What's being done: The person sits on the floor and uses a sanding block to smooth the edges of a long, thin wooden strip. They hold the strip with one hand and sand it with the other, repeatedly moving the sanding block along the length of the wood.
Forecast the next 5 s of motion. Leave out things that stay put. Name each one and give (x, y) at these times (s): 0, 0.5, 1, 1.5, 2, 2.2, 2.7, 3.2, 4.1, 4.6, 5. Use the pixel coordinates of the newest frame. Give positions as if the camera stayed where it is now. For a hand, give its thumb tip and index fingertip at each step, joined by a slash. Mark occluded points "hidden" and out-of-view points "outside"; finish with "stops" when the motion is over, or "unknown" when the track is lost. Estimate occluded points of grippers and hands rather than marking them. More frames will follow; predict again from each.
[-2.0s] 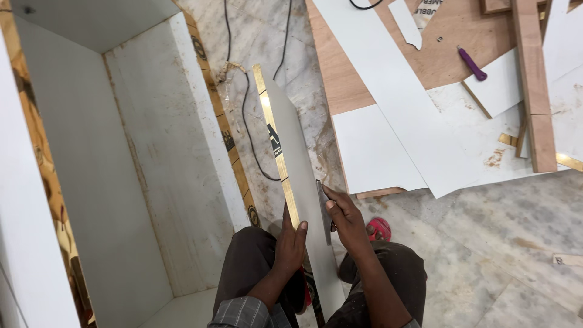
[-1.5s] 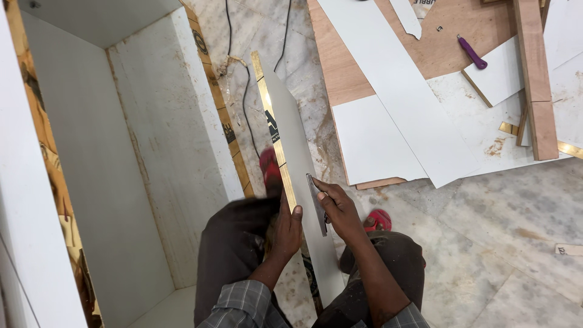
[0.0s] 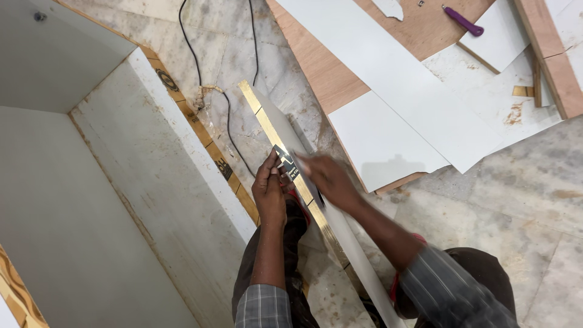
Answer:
white wooden panel with gold edge strip: (319, 204) (319, 207) (314, 206) (316, 203) (308, 216) (316, 203) (312, 209) (315, 202) (315, 212) (321, 204) (317, 212)
gray sanding block: (309, 180) (352, 264) (281, 148) (360, 282) (306, 199) (363, 292) (286, 163) (349, 269) (317, 204) (289, 152) (319, 208)
left hand: (276, 169)/(276, 152) (273, 170)/(269, 149) (268, 169)/(266, 149) (272, 172)/(264, 149) (269, 171)/(261, 149) (271, 171)/(263, 149) (267, 172)/(261, 149) (270, 167)/(262, 146) (245, 164)/(268, 150) stops
right hand: (303, 166)/(294, 150) (353, 255)/(340, 235) (277, 134)/(268, 121) (358, 277)/(345, 254) (305, 188)/(294, 171) (362, 287)/(349, 265) (283, 152)/(274, 135) (347, 261)/(337, 238) (313, 191)/(305, 182) (283, 138)/(275, 125) (318, 196)/(309, 182)

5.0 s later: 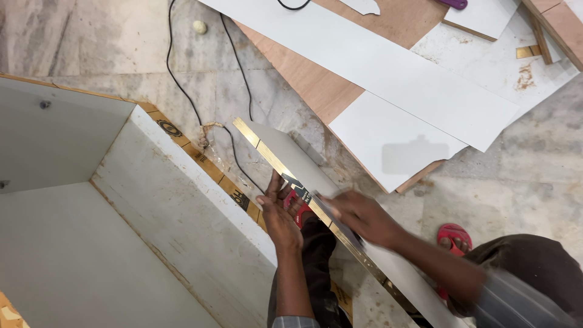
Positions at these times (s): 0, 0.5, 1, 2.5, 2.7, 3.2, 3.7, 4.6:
white wooden panel with gold edge strip: (337, 228) (340, 218) stops
gray sanding block: (338, 222) (272, 144) (295, 161) (339, 205) (281, 144) (307, 165) (257, 114) (256, 110)
left hand: (257, 198)/(277, 173) (260, 197)/(277, 172) (264, 192)/(285, 169) (265, 195)/(284, 171) (266, 195)/(286, 172) (264, 192)/(288, 180) (267, 191)/(288, 179) (267, 190)/(289, 164)
right hand: (334, 210)/(322, 198) (265, 131)/(257, 125) (288, 147)/(279, 135) (334, 188)/(322, 179) (280, 128)/(273, 125) (306, 155)/(303, 151) (249, 98)/(247, 96) (252, 97)/(248, 95)

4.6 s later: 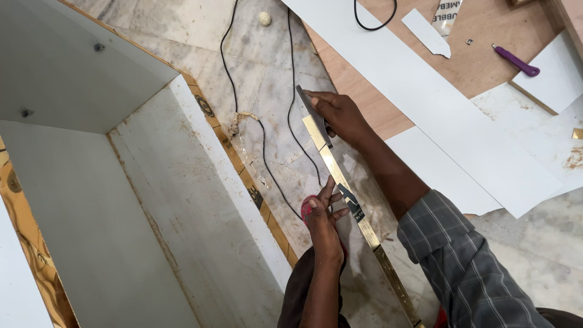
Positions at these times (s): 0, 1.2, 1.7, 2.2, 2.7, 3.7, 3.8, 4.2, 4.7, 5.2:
white wooden panel with gold edge strip: (377, 249) (377, 248) (375, 249) (374, 246) (376, 248) (367, 237) (365, 237) (361, 234) (365, 244) (376, 245)
gray sanding block: (313, 116) (362, 195) (327, 138) (315, 114) (356, 185) (397, 258) (389, 253) (389, 252) (380, 259) (343, 166)
left hand: (310, 199)/(331, 178) (311, 202)/(334, 180) (306, 200)/(330, 180) (313, 201)/(333, 181) (310, 202)/(333, 180) (278, 125)/(297, 123) (284, 118)/(290, 120) (283, 124)/(284, 122) (305, 183)/(304, 167) (310, 173)/(322, 162)
right hand: (316, 103)/(309, 99) (361, 178)/(353, 164) (327, 124)/(321, 116) (316, 103)/(309, 96) (358, 172)/(347, 159) (401, 239)/(386, 226) (395, 235)/(380, 221) (391, 234)/(377, 224) (382, 248)/(367, 230) (344, 153)/(337, 147)

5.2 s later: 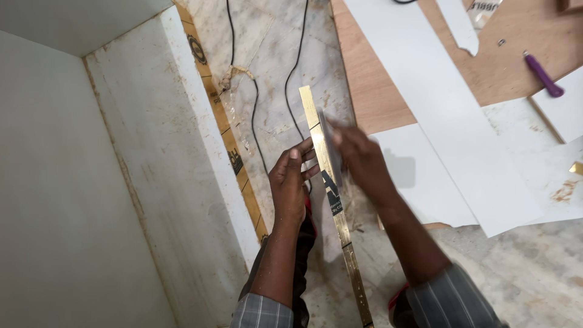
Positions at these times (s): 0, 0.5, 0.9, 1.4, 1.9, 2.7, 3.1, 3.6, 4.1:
white wooden panel with gold edge strip: (345, 240) (333, 245) (339, 245) (332, 247) (339, 234) (323, 236) (327, 246) (326, 247) (326, 239)
gray sanding block: (332, 149) (342, 255) (311, 160) (299, 149) (378, 272) (357, 250) (357, 245) (331, 259) (352, 245)
left hand: (294, 150)/(310, 141) (280, 152)/(296, 147) (272, 148)/(291, 144) (262, 151)/(279, 147) (289, 187)/(302, 181) (300, 246)/(309, 242) (307, 282)/(318, 277) (308, 247)/(295, 232) (350, 302)/(302, 250)
right hand: (336, 136)/(330, 127) (348, 248)/(340, 225) (315, 147)/(310, 128) (298, 134)/(291, 114) (389, 254)/(379, 235) (366, 237)/(358, 218) (366, 231)/(361, 214) (336, 245)/(325, 226) (361, 235)/(352, 217)

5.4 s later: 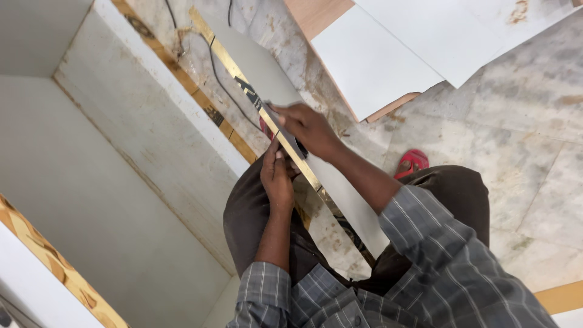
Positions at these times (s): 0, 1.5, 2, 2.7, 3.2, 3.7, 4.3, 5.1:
white wooden panel with gold edge strip: (288, 138) (296, 133) (290, 130) (293, 135) (296, 124) (298, 122) stops
gray sanding block: (285, 131) (337, 203) (304, 153) (263, 88) (281, 95) (246, 32) (244, 24) (249, 24)
left hand: (278, 154)/(278, 138) (282, 156)/(283, 140) (280, 155)/(283, 139) (280, 146)/(279, 134) (223, 89)/(251, 75) (228, 79)/(251, 67) (229, 78)/(259, 65) (235, 78)/(264, 66)
right hand: (286, 119)/(277, 108) (335, 192)/(324, 176) (303, 143)/(296, 133) (258, 72)/(255, 65) (273, 77)/(269, 71) (239, 14)/(238, 11) (236, 2)/outside (237, 2)/(240, 0)

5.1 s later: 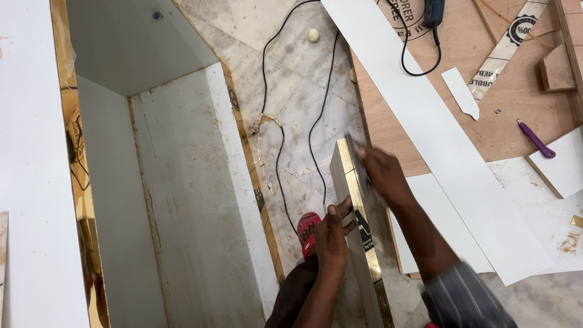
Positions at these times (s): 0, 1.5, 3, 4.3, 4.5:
white wooden panel with gold edge strip: (373, 276) (365, 260) (340, 260) (360, 272) (361, 273)
gray sanding block: (357, 167) (385, 275) (381, 277) (391, 265) (388, 266)
left hand: (330, 207)/(348, 199) (350, 219)/(325, 192) (318, 153)/(298, 137) (346, 258)/(316, 218) (349, 265)/(318, 227)
right hand: (360, 151)/(355, 145) (392, 258)/(383, 258) (388, 261)/(379, 248) (401, 251)/(389, 239) (397, 251)/(383, 240)

